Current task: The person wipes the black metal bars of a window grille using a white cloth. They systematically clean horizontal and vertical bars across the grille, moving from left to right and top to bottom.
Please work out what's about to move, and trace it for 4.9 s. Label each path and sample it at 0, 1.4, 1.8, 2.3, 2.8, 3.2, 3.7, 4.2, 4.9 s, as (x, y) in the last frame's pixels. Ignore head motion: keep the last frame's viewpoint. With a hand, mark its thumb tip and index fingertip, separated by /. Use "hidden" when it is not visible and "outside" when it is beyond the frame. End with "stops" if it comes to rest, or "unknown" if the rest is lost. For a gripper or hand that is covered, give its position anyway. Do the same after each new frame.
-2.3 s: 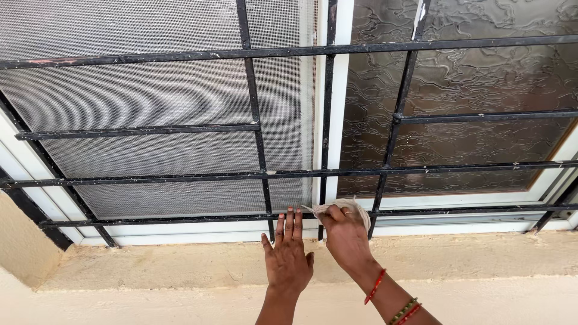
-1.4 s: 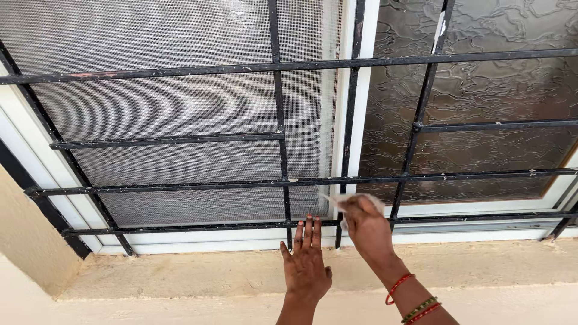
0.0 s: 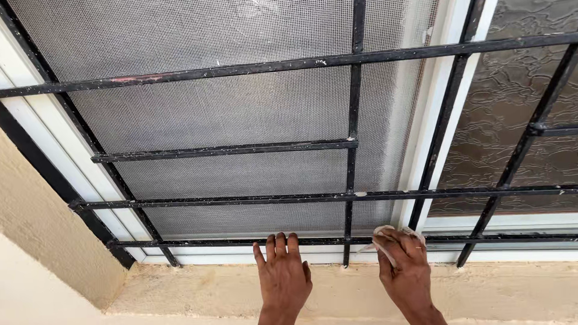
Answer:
white cloth: (392, 235) (305, 235) (217, 245) (271, 233) (267, 251) (243, 239) (237, 239) (262, 237) (265, 237)
left hand: (303, 265)/(289, 235) (193, 270)/(186, 231) (189, 273)/(183, 231) (190, 274)/(183, 231) (190, 273)/(184, 231) (190, 275)/(183, 231) (187, 273)/(181, 233) (189, 279)/(182, 234) (184, 278)/(178, 234)
right hand: (380, 252)/(375, 237) (301, 241)/(304, 222) (216, 256)/(207, 237) (272, 236)/(266, 217) (267, 239)/(267, 219) (229, 242)/(245, 228) (232, 246)/(235, 231) (256, 238)/(266, 234) (262, 243)/(267, 232)

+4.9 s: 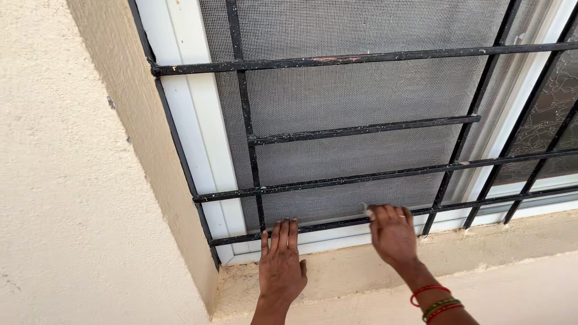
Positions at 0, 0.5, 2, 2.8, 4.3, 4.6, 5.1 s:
white cloth: (372, 213) (310, 222) (289, 233) (270, 237) (260, 225) (264, 251) (274, 279)
left hand: (303, 262)/(290, 220) (288, 265)/(272, 226) (260, 271)/(240, 233) (261, 269)/(238, 232) (244, 277)/(239, 240) (244, 278)/(239, 241) (242, 282)/(238, 242)
right hand: (373, 217)/(370, 210) (312, 233)/(313, 213) (292, 241)/(288, 224) (278, 245)/(269, 229) (267, 232)/(258, 222) (269, 260)/(263, 249) (279, 282)/(279, 276)

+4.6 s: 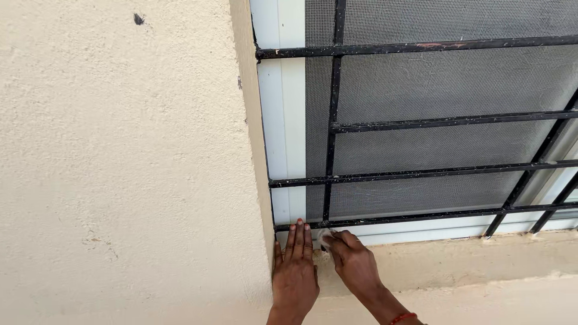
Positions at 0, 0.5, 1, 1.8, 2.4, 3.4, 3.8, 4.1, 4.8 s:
white cloth: (327, 240) (337, 268) (313, 180) (347, 178) (453, 161) (490, 168) outside (562, 168) outside
left hand: (308, 265)/(303, 228) (306, 269)/(302, 229) (309, 266)/(304, 232) (334, 215)/(327, 176) (349, 221)/(329, 177) (451, 200)/(445, 164) (461, 197)/(460, 166) (462, 195)/(458, 166) (517, 190)/(504, 158)
right hand: (333, 248)/(327, 238) (343, 271)/(342, 266) (299, 201)/(282, 175) (351, 185)/(347, 168) (459, 159)/(448, 149) (484, 183)/(485, 161) outside/(577, 158) (572, 180)/(567, 160) outside

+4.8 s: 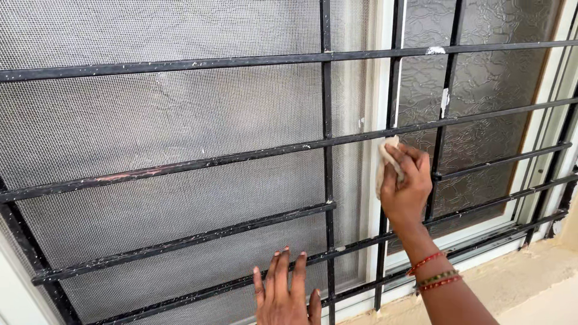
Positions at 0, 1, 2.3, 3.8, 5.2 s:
white cloth: (388, 162) (325, 187) (164, 243) outside (89, 215)
left hand: (313, 286)/(298, 251) (279, 238)/(260, 216) (106, 312)/(58, 281) outside/(54, 324) outside/(75, 318)
right hand: (392, 165)/(392, 149) (329, 196)/(320, 184) (166, 256)/(161, 238) outside (13, 232)/(14, 218)

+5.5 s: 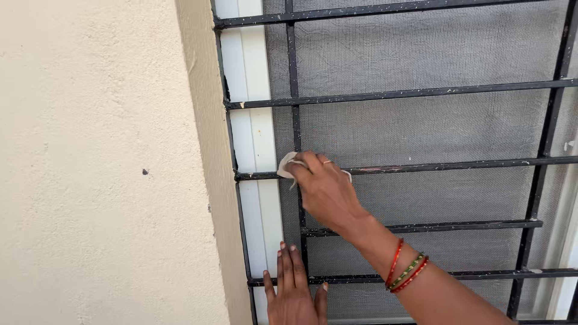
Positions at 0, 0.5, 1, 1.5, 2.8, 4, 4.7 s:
white cloth: (292, 166) (417, 168) (414, 166) (544, 161) outside (568, 74) outside
left hand: (323, 284)/(289, 248) (339, 228)/(312, 191) (390, 188)/(375, 160) (414, 185)/(393, 159) (537, 190)/(532, 153) (536, 185)/(528, 155) (514, 123)/(508, 76)
right hand: (303, 174)/(289, 160) (426, 176)/(419, 159) (426, 180)/(414, 161) (562, 176)/(547, 157) outside (575, 88)/outside outside

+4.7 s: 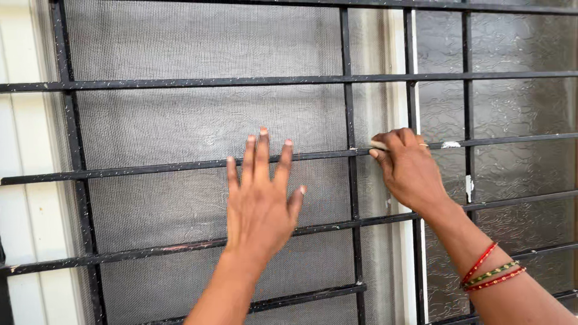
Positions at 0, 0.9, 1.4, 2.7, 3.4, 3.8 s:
white cloth: (380, 145) (337, 141) (409, 123) (294, 149) (212, 166) (154, 178)
left hand: (301, 189)/(285, 145) (290, 176)/(274, 148) (291, 175)/(274, 149) (160, 192)/(121, 151) (94, 219)/(64, 162) (83, 263)/(31, 220)
right hand: (376, 152)/(379, 140) (347, 148)/(330, 137) (411, 126)/(401, 122) (291, 149)/(292, 146) (68, 160)/(87, 157) (143, 168)/(153, 164)

